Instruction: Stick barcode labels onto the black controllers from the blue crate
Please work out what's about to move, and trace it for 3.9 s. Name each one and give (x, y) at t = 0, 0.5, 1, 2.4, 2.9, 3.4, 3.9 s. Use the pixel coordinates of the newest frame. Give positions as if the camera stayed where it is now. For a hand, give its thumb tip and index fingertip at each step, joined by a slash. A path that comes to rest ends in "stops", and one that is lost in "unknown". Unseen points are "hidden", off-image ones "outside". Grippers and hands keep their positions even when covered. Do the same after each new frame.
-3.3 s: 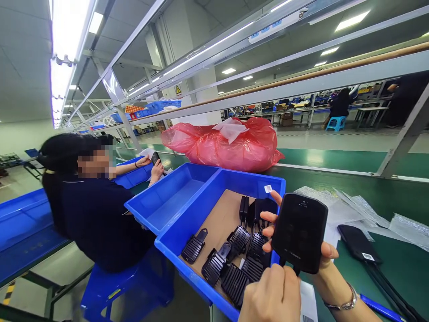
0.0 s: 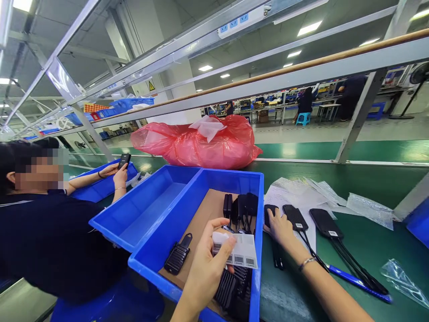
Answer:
black controller with cables: (271, 215) (280, 214) (280, 214) (280, 214) (280, 214) (280, 214) hidden
black controller with cables: (227, 206) (227, 206) (227, 206) (227, 206) (221, 199) (251, 218) (234, 223)
white barcode label sheet: (237, 250) (239, 241) (245, 240) (214, 212) (212, 221) hidden hidden
small barcode sticker: hidden hidden hidden (287, 205) (291, 203) (253, 180) (251, 182)
left hand: (235, 233)/(227, 223) (237, 230)/(228, 230) (234, 234)/(229, 235) (212, 203)/(213, 202) (219, 207)/(216, 211) (237, 251)/(243, 264) (231, 255)/(235, 267)
right hand: (268, 222)/(271, 212) (269, 218)/(267, 216) (250, 230)/(249, 215) (291, 214)/(292, 218) (293, 210)/(292, 208) (256, 217)/(253, 185) (260, 217)/(252, 186)

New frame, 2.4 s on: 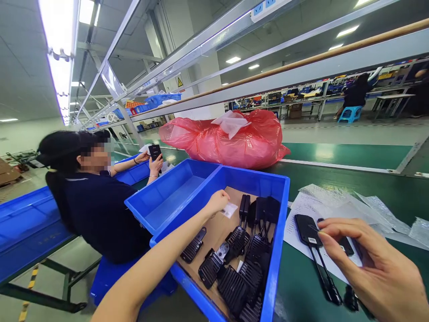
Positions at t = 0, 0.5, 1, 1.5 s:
black controller with cables: (244, 207) (238, 198) (270, 227) (252, 229)
white barcode label sheet: (229, 210) (227, 219) hidden hidden
small barcode sticker: (320, 221) (324, 219) (276, 185) (274, 188)
left hand: (228, 201)/(229, 200) (235, 206)/(231, 210) (251, 260)/(256, 275) (244, 263)/(247, 276)
right hand: (324, 234)/(325, 239) (326, 228)/(324, 224) (277, 228)/(275, 190) (282, 231)/(275, 191)

